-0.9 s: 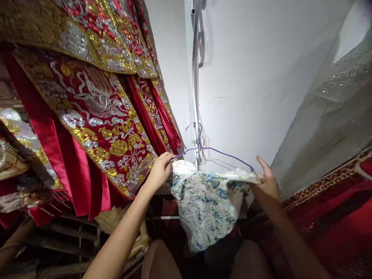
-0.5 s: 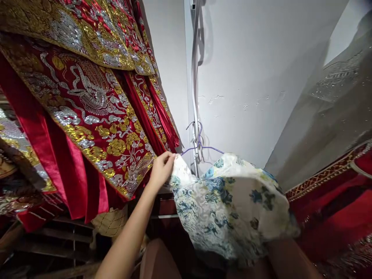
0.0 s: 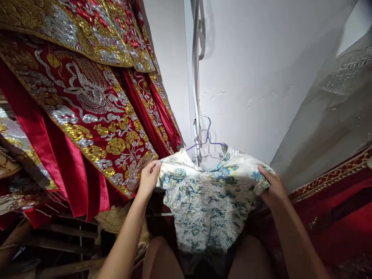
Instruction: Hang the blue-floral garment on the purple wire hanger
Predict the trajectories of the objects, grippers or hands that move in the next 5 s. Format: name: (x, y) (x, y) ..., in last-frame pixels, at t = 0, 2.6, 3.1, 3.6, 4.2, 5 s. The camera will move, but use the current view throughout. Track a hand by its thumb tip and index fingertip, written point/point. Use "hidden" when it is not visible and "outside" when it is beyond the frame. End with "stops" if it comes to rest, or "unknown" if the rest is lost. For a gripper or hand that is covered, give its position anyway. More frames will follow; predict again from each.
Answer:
blue-floral white garment: (209, 200) (193, 205) (178, 198) (192, 199) (193, 199) (202, 191)
purple wire hanger: (207, 147) (201, 152) (198, 153) (194, 154) stops
right hand: (260, 165)/(256, 162) (247, 156)/(236, 146) (193, 160)/(193, 166) (208, 207)/(212, 223) (216, 222)/(218, 230) (206, 213)/(205, 221)

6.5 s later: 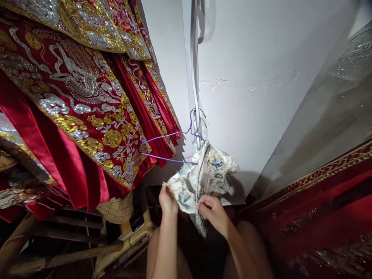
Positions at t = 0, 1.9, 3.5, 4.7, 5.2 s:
blue-floral white garment: (201, 182) (194, 192) (200, 188) (208, 192) (198, 190)
purple wire hanger: (186, 141) (186, 141) (200, 138) (195, 137) (164, 153)
right hand: (198, 203)/(201, 210) (214, 166)/(214, 169) (235, 164)/(241, 144) (251, 149)/(242, 148) (225, 190)/(199, 162)

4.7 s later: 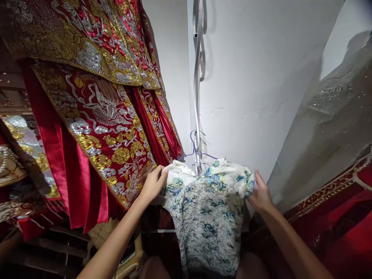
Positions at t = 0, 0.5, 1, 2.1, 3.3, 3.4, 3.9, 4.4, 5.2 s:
blue-floral white garment: (209, 213) (200, 211) (188, 229) (214, 221) (198, 210) (198, 210) (214, 201) (204, 198) (208, 204)
purple wire hanger: (198, 157) (168, 171) (170, 184) (223, 154) (209, 161) stops
left hand: (170, 168)/(170, 170) (174, 161)/(174, 171) (171, 167)/(189, 179) (165, 196)/(183, 196) (198, 238)/(193, 228) (196, 237)/(188, 228) (215, 236)/(215, 235) (213, 231)/(218, 233) (201, 172)/(203, 175)
right hand: (250, 170)/(241, 169) (225, 211)/(201, 181) (228, 211)/(222, 181) (278, 182)/(272, 183) (212, 225)/(220, 244) (215, 224)/(224, 244) (212, 228)/(213, 243) (214, 184)/(214, 194) (209, 182)/(208, 193)

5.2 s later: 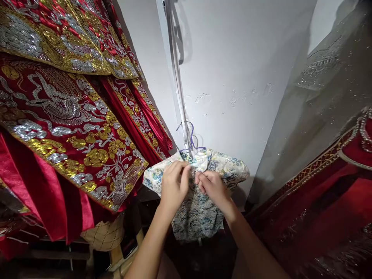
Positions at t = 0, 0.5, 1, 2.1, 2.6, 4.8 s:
blue-floral white garment: (196, 198) (202, 187) (211, 232) (190, 215) (188, 210) (173, 241)
purple wire hanger: (193, 150) (193, 150) (193, 150) (193, 150) (198, 165) hidden
right hand: (198, 175)/(197, 187) (201, 206)/(202, 219) unknown

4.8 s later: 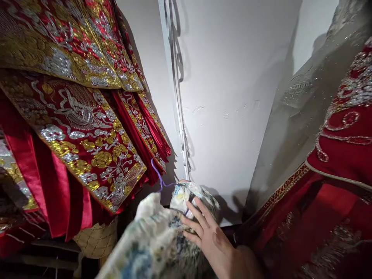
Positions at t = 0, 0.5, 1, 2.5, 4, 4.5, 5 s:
blue-floral white garment: (166, 236) (173, 218) (177, 208) (185, 206) (180, 255) (180, 237) (179, 228)
right hand: (220, 234)/(197, 203) (216, 240)/(200, 243) (190, 234)/(189, 236) (190, 177)/(189, 185) unknown

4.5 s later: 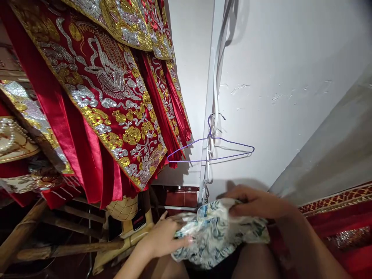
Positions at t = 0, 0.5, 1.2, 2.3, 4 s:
blue-floral white garment: (214, 231) (202, 216) (218, 210) (206, 207) (222, 204)
purple wire hanger: (210, 149) (210, 149) (210, 149) (227, 157) (216, 146)
right hand: (230, 215)/(230, 221) (224, 171)/(221, 171) (243, 179)/(245, 185) (233, 191)/(239, 199) (280, 168)/(262, 167)

